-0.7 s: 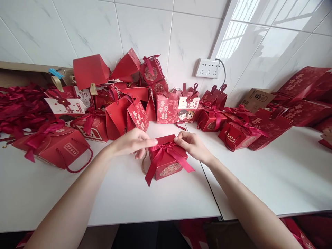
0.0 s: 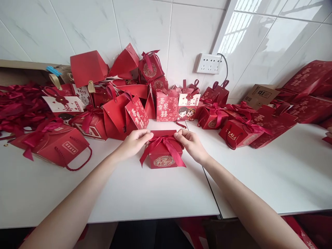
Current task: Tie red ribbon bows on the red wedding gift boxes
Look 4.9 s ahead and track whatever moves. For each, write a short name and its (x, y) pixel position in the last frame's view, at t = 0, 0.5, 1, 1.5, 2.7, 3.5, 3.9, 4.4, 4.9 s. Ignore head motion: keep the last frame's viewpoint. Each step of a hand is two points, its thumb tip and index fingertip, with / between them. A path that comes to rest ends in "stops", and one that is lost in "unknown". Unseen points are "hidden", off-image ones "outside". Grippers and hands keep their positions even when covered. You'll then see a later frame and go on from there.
red gift box with round gold emblem and ribbon bow: (165, 151) (163, 151) (159, 155) (159, 156) (162, 160) stops
left hand: (153, 133)/(144, 142) (153, 135)/(143, 142) (151, 136)/(141, 143) (161, 146)/(159, 148) (161, 147)/(165, 150) (163, 149)/(168, 145) (165, 148)/(167, 148) (168, 146)/(167, 148) (166, 144)/(163, 151)
right hand: (174, 132)/(180, 141) (176, 132)/(181, 138) (163, 164)/(157, 165) (163, 187)/(159, 183) (170, 140)/(177, 147) (171, 137)/(175, 146) (171, 138)/(174, 145) (172, 136)/(174, 144) (171, 139)/(174, 147)

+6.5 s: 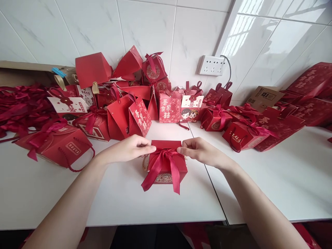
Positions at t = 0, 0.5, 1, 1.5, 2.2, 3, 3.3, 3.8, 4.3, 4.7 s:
red gift box with round gold emblem and ribbon bow: (167, 163) (167, 164) (162, 161) (160, 161) (161, 161) (165, 160) (167, 161) (164, 159) (167, 165) (169, 159)
left hand: (157, 149)/(141, 155) (156, 147)/(142, 158) (151, 157)/(148, 155) (155, 148)/(148, 150) (149, 131)/(145, 139) (155, 146)/(142, 153) (156, 149)/(144, 155) (158, 148)/(149, 158) (157, 148)/(149, 157) (156, 146)/(145, 153)
right hand: (175, 151)/(189, 158) (177, 146)/(186, 151) (160, 179)/(157, 173) (162, 180)/(160, 176) (169, 220)/(163, 190) (175, 145)/(184, 154) (179, 146)/(188, 153) (161, 173)/(159, 170) (174, 174)/(174, 134) (181, 179)/(175, 130)

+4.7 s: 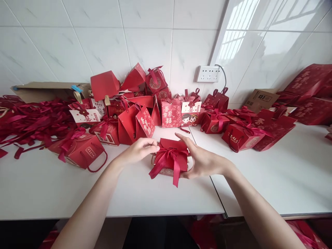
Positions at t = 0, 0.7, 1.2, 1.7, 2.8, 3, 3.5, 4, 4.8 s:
red gift box with round gold emblem and ribbon bow: (171, 158) (227, 234) outside outside outside outside outside hidden hidden
red gift box with double-happiness panel, rope handle and ribbon: (82, 150) (82, 150) (82, 150) (82, 150) (82, 150) (82, 150) (82, 150) (82, 150) (93, 161)

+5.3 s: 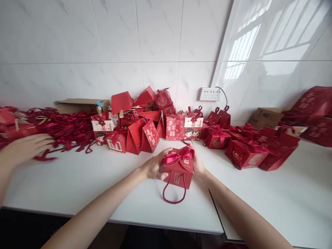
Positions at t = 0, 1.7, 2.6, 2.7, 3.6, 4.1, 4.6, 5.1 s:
red gift box with double-happiness panel, rope handle and ribbon: (178, 168) (175, 161) (173, 155) (173, 156) (174, 160) stops
left hand: (168, 177)/(172, 150) (124, 130)/(123, 134) (134, 128)/(138, 138) (159, 144)/(158, 144) (168, 158)/(159, 161) (163, 152)/(157, 158) (162, 153)/(158, 158) (149, 151)/(145, 154)

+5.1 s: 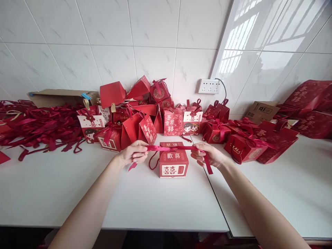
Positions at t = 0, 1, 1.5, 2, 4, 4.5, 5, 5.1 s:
red gift box with double-happiness panel, rope handle and ribbon: (173, 160) (174, 169) (172, 164) stops
left hand: (148, 150)/(143, 154) (154, 96)/(167, 102) (163, 152)/(151, 157) (170, 160)/(158, 164) (162, 164)/(160, 163) (162, 164)/(161, 164) (161, 160)/(157, 163) (160, 159)/(156, 162)
right hand: (194, 146)/(203, 154) (209, 96)/(185, 107) (183, 142)/(186, 149) (179, 150)/(184, 153) unknown

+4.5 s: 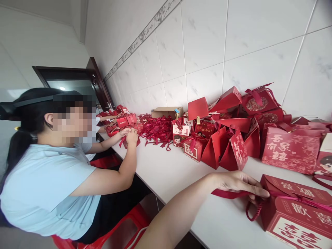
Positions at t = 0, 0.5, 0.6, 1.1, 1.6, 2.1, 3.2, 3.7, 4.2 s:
left hand: (271, 201)/(263, 198) (274, 195)/(258, 193) (271, 192)/(257, 191) (268, 192)/(253, 187) (265, 190)/(254, 184) (262, 184)/(256, 181) (263, 188)/(252, 187) (268, 186)/(250, 184) (270, 189)/(250, 188)

